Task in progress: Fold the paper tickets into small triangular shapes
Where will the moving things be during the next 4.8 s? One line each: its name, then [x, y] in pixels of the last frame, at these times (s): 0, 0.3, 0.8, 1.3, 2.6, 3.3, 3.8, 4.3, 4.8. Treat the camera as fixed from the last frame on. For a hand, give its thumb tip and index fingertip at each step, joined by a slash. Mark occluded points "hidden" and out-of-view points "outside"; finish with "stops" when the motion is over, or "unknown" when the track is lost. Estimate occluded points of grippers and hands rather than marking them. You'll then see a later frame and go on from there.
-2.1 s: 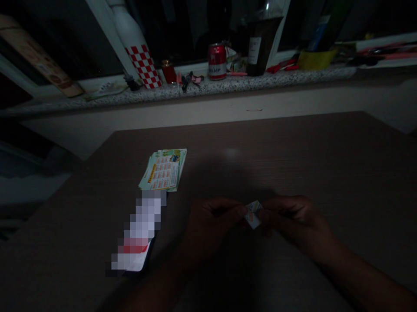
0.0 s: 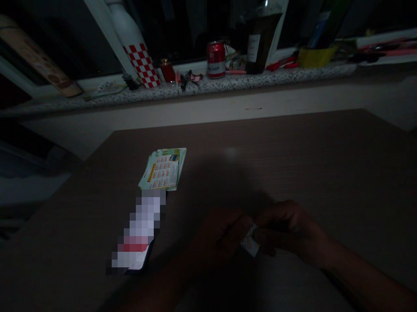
small folded paper ticket: [250, 240] [252, 241] [258, 236] [259, 239] [253, 216] [256, 226] [258, 240] [253, 233] [253, 235]
left hand: [253, 221]/[246, 248] [250, 217]/[249, 246] [251, 220]/[246, 243] [255, 223]/[248, 244] [249, 220]/[250, 211] [252, 218]/[248, 232] [254, 219]/[248, 239] [250, 216]/[244, 234] [250, 225]/[247, 235]
right hand: [255, 239]/[255, 245] [255, 239]/[255, 244] [256, 217]/[265, 240] [256, 217]/[272, 240] [255, 207]/[260, 229] [257, 218]/[269, 237] [256, 226]/[270, 246] [255, 222]/[265, 239] [253, 221]/[266, 241]

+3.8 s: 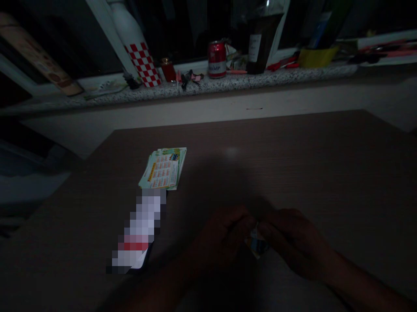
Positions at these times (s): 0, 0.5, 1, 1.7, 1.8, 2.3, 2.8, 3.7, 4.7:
small folded paper ticket: [257, 240] [253, 233] [252, 235] [255, 206] [255, 208] [249, 210] [246, 226] [241, 201] [253, 212]
left hand: [253, 219]/[248, 238] [250, 215]/[243, 234] [250, 225]/[247, 235] [253, 222]/[250, 234] [256, 227]/[253, 237] [252, 216]/[248, 236] [247, 214]/[246, 211] [227, 194]/[227, 204] [255, 219]/[249, 222]
right hand: [255, 226]/[270, 245] [255, 222]/[265, 239] [253, 221]/[266, 240] [259, 203]/[260, 210] [260, 204]/[261, 211] [252, 213]/[250, 213] [245, 217]/[244, 226] [253, 191]/[250, 195] [257, 198]/[253, 197]

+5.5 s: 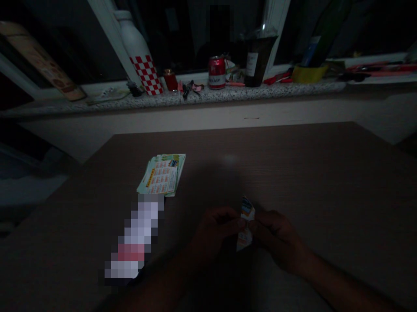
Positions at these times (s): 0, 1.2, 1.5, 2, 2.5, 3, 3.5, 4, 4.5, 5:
small folded paper ticket: [246, 224] [235, 231] [241, 223] [247, 225] [245, 227] [247, 222] [242, 218] [238, 214] stops
left hand: [246, 222]/[241, 227] [240, 219]/[239, 229] [245, 231]/[246, 220] [245, 228]/[250, 228] [242, 228]/[244, 232] [243, 228]/[242, 228] [237, 220]/[240, 221] [232, 215]/[232, 219] [232, 216]/[232, 201] [240, 225]/[242, 214]
right hand: [247, 222]/[253, 242] [256, 227]/[249, 222] [258, 227]/[251, 225] [254, 232]/[249, 231] [249, 232]/[250, 235] [247, 225]/[246, 227] [250, 221]/[241, 220] [249, 216]/[240, 216] [247, 213]/[245, 220] [250, 211]/[244, 214]

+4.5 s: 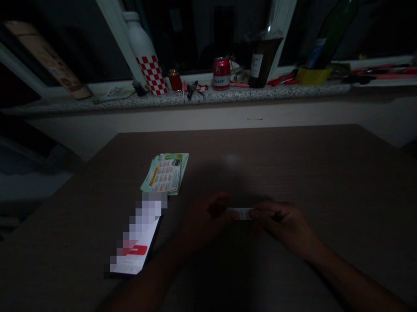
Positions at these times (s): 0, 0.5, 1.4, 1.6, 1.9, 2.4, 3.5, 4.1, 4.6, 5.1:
left hand: [236, 215]/[235, 201] [244, 224]/[246, 213] [240, 217]/[239, 206] [239, 216]/[237, 207] [239, 212]/[235, 212] [239, 211]/[234, 212] [244, 214]/[234, 211] [242, 211]/[232, 209] stops
right hand: [251, 213]/[248, 219] [254, 211]/[248, 213] [246, 215]/[241, 216] [245, 216]/[238, 213] [244, 213]/[240, 215] [245, 214]/[244, 216] [246, 214]/[252, 219] [249, 223]/[240, 213] [246, 222]/[238, 218] [247, 221]/[240, 220]

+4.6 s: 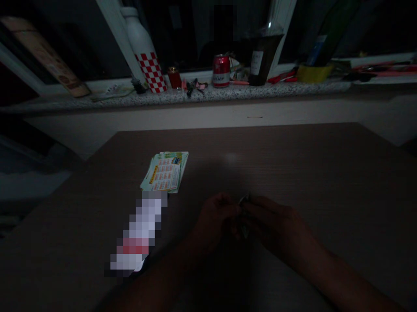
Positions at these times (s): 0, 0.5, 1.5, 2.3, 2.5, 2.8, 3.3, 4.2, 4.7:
small folded paper ticket: [244, 214] [244, 217] [223, 180] [204, 171] [200, 168] [193, 166] stops
flat green printed paper ticket: [165, 173] [165, 173] [165, 173] [159, 171] [158, 170] [159, 170] [181, 156] [212, 232] [195, 229]
left hand: [243, 209]/[234, 208] [241, 208]/[235, 207] [210, 190]/[207, 185] [165, 190]/[166, 182] [164, 186]/[164, 187] [163, 179]/[162, 184] [180, 179]/[183, 175] [233, 204]/[232, 202] [206, 212]/[207, 198]
right hand: [246, 219]/[238, 215] [247, 218]/[239, 217] [221, 181]/[220, 182] unknown

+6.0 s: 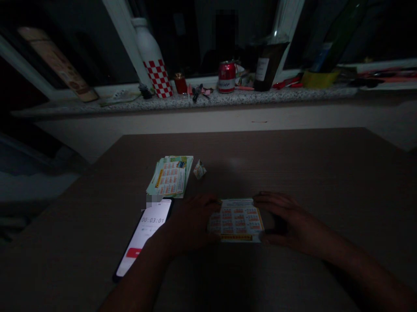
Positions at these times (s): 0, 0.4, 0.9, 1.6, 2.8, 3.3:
flat green printed paper ticket: [235, 220] [236, 221] [243, 217] [248, 214] [250, 220] [250, 222]
left hand: [214, 240]/[223, 210] [212, 242]/[223, 212] [218, 221]/[223, 216] [233, 217]/[235, 203] [249, 231]/[256, 222] [231, 226]/[245, 216]
right hand: [264, 237]/[253, 205] [265, 239]/[253, 210] [265, 244]/[255, 209] [263, 214]/[260, 204] [263, 220]/[253, 206] [260, 222]/[249, 211]

